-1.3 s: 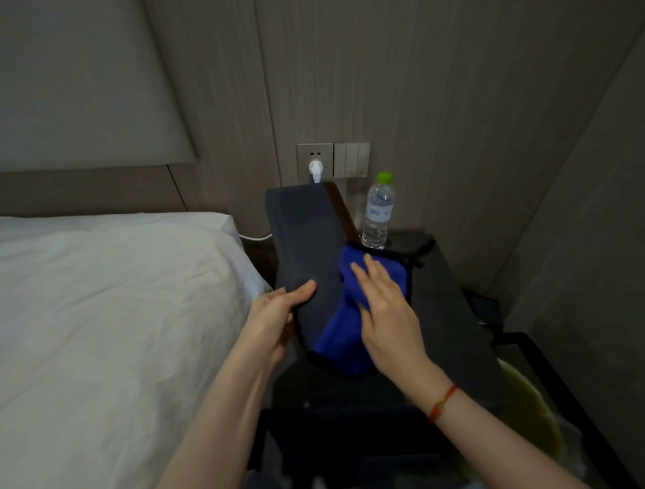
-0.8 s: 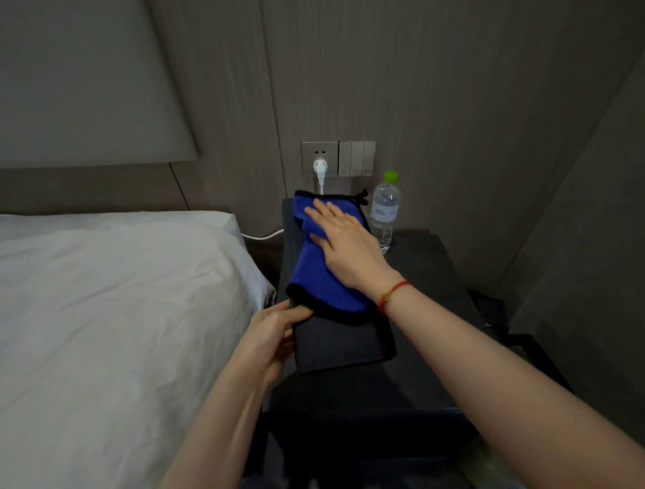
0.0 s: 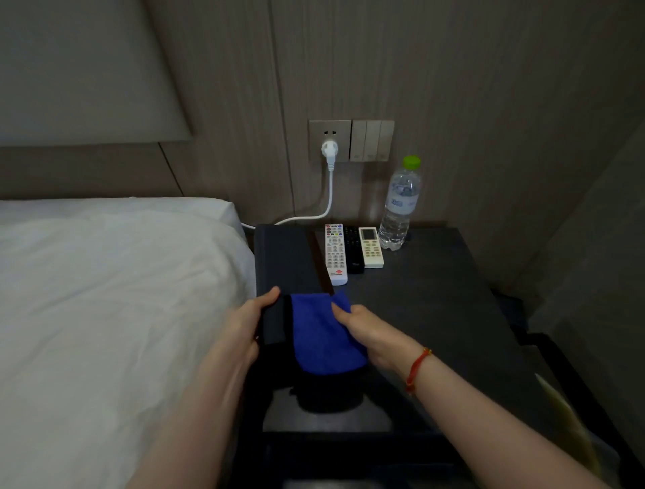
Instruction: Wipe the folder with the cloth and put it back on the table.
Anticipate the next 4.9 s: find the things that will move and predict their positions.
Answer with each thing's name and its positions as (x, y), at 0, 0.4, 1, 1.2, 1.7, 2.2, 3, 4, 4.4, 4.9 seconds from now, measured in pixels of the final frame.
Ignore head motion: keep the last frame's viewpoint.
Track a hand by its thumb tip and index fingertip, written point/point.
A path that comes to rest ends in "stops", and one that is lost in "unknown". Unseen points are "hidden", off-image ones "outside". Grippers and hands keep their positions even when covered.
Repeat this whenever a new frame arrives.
dark folder with brown spine: (294, 287) (299, 272) (298, 261) stops
blue cloth with black trim: (324, 334) (307, 315) (338, 319) (346, 307) (359, 301) (389, 357) (404, 370) (383, 371) (386, 374) (390, 371)
left hand: (284, 291)/(286, 301) (277, 273)/(278, 285) (276, 281)/(279, 279) (277, 286)/(280, 282) (307, 289)/(315, 286) (375, 332)/(386, 331) (381, 353)/(388, 357) (364, 360)/(363, 368) (369, 352)/(367, 361) (368, 356)/(365, 350)
right hand: (327, 304)/(320, 318) (316, 290)/(322, 296) (343, 284)/(348, 292) (351, 274)/(350, 282) (369, 273)/(359, 276) (404, 324)/(419, 307) (437, 345)/(433, 365) (378, 353)/(380, 345) (393, 357)/(388, 350) (413, 358)/(416, 372)

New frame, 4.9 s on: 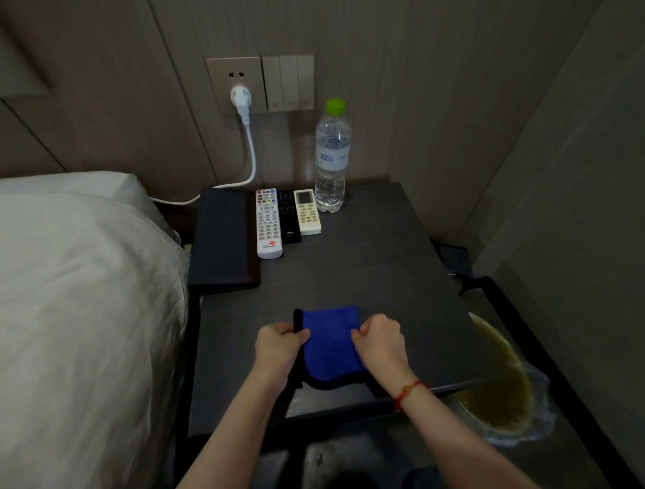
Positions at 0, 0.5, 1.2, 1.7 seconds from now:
blue cloth with black trim: (331, 345) (376, 255) (382, 209) (381, 209)
left hand: (305, 333)/(303, 326) (352, 257)/(344, 236) (363, 219)/(365, 205) (368, 231)/(365, 220)
right hand: (354, 326)/(358, 341) (393, 250)/(398, 241) (410, 212)/(403, 197) (412, 238)/(402, 216)

